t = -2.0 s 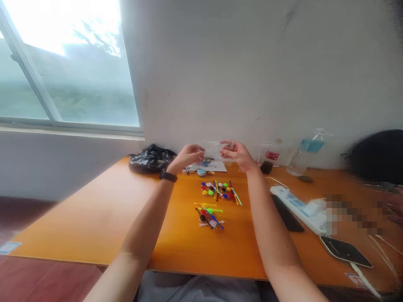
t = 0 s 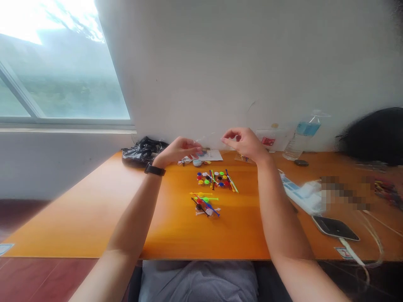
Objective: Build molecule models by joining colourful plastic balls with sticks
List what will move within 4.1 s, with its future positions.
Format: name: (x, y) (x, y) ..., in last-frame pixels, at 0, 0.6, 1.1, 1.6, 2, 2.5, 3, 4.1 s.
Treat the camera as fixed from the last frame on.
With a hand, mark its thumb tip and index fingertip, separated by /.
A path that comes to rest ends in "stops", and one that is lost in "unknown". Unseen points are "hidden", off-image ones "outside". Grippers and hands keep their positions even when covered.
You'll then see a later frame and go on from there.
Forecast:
small clear plastic bag: (208, 144) (203, 147) (207, 149) (206, 162) (190, 160) (181, 158) stops
green and yellow ball-and-stick pieces: (204, 197) (204, 197) (204, 197) (204, 197) (204, 197) (204, 197) (202, 187) (205, 154)
left hand: (203, 150)/(204, 150) (205, 149)/(205, 147) (209, 147)/(212, 143) (205, 176)/(212, 162) (190, 177)/(199, 168) (183, 174)/(190, 165) (184, 173)/(192, 164) (185, 173)/(196, 160)
right hand: (220, 139)/(224, 142) (224, 159)/(207, 146) (221, 158)/(195, 146) (203, 178)/(194, 174) (205, 159)/(200, 156) (212, 205)/(210, 194) (207, 196)/(209, 189) (212, 154)/(211, 157)

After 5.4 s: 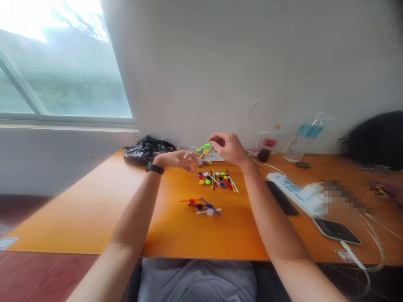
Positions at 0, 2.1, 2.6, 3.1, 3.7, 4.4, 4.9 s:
small clear plastic bag: (188, 157) (180, 154) (184, 163) (189, 166) (187, 162) (186, 162) (187, 167)
green and yellow ball-and-stick pieces: (205, 148) (181, 163) (182, 174) (189, 177) (184, 174) (185, 173) (186, 177)
red ball-and-stick piece: (191, 202) hidden (196, 158) (196, 160) (189, 170) (188, 169) hidden
black, blue and white ball-and-stick pieces: (207, 209) (207, 209) (207, 209) (207, 209) (206, 208) (202, 201) (206, 198)
left hand: (194, 171)/(205, 159) (187, 158)/(194, 152) (187, 169)/(195, 166) (190, 172)/(200, 167) (187, 169)/(198, 164) (187, 169)/(198, 164) (189, 172)/(200, 168)

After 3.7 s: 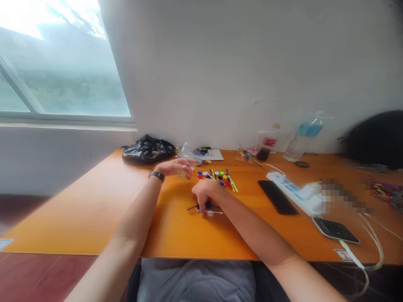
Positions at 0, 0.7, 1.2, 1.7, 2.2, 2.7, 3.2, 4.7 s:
small clear plastic bag: (186, 161) (185, 161) (186, 166) (187, 166) (187, 166) (190, 166) (191, 166) (193, 164)
green and yellow ball-and-stick pieces: (183, 174) (183, 173) (185, 177) hidden hidden hidden hidden (193, 174)
black, blue and white ball-and-stick pieces: (205, 208) (202, 201) (205, 197) (206, 204) (203, 196) (208, 142) (202, 149) (200, 158)
left hand: (186, 168)/(197, 163) (186, 168)/(197, 163) (188, 172)/(200, 168) (187, 171)/(199, 167) (187, 173)/(199, 167) (190, 173)/(203, 168) (191, 171)/(205, 166) (200, 170)/(206, 164)
right hand: (207, 218)/(206, 206) (200, 200)/(201, 193) (204, 193)/(203, 189) (204, 202)/(198, 199) (202, 193)/(200, 191) (213, 136)/(213, 137) (206, 143)/(205, 144) (202, 151)/(199, 153)

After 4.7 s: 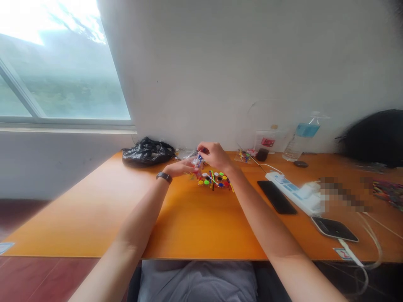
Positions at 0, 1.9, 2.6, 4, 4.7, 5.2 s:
small clear plastic bag: (193, 165) (194, 169) (193, 171) (192, 173) (194, 159) (203, 150)
green and yellow ball-and-stick pieces: (192, 175) (190, 179) (189, 180) (188, 181) (189, 167) (196, 156)
black, blue and white ball-and-stick pieces: (199, 159) (199, 166) (198, 169) (196, 174) (198, 159) (207, 151)
left hand: (199, 171)/(205, 165) (198, 159)/(204, 164) (197, 166)/(201, 164) (190, 163)/(190, 162) (196, 159)/(199, 150) (209, 157)/(205, 156)
right hand: (201, 152)/(198, 154) (202, 157)/(197, 157) (198, 162)/(196, 163) (201, 167)/(202, 167) (200, 150)/(199, 152) (207, 144)/(209, 141)

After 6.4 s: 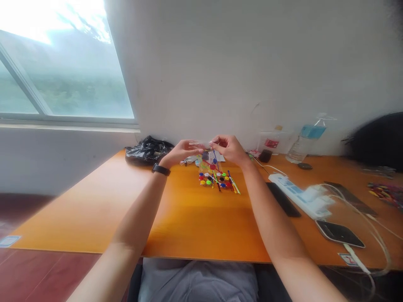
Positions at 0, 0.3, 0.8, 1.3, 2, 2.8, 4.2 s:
left hand: (204, 153)/(206, 148) (204, 147)/(204, 150) (200, 140)/(200, 139) (199, 143)/(201, 142) (203, 144)/(204, 137) (204, 146)/(205, 138) (200, 141)/(201, 141)
right hand: (209, 145)/(211, 148) (211, 144)/(213, 147) (216, 140)/(217, 140) (219, 139)/(219, 142) (210, 143)/(212, 143) (213, 139)/(211, 139) (214, 141)/(210, 141)

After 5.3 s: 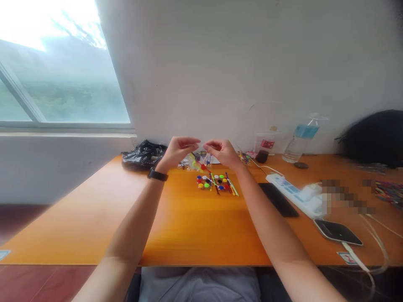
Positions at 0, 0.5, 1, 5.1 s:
small clear plastic bag: (200, 160) (198, 166) (204, 157) (236, 159)
left hand: (200, 147)/(201, 143) (199, 152)/(194, 155) (198, 146)/(196, 145) unknown

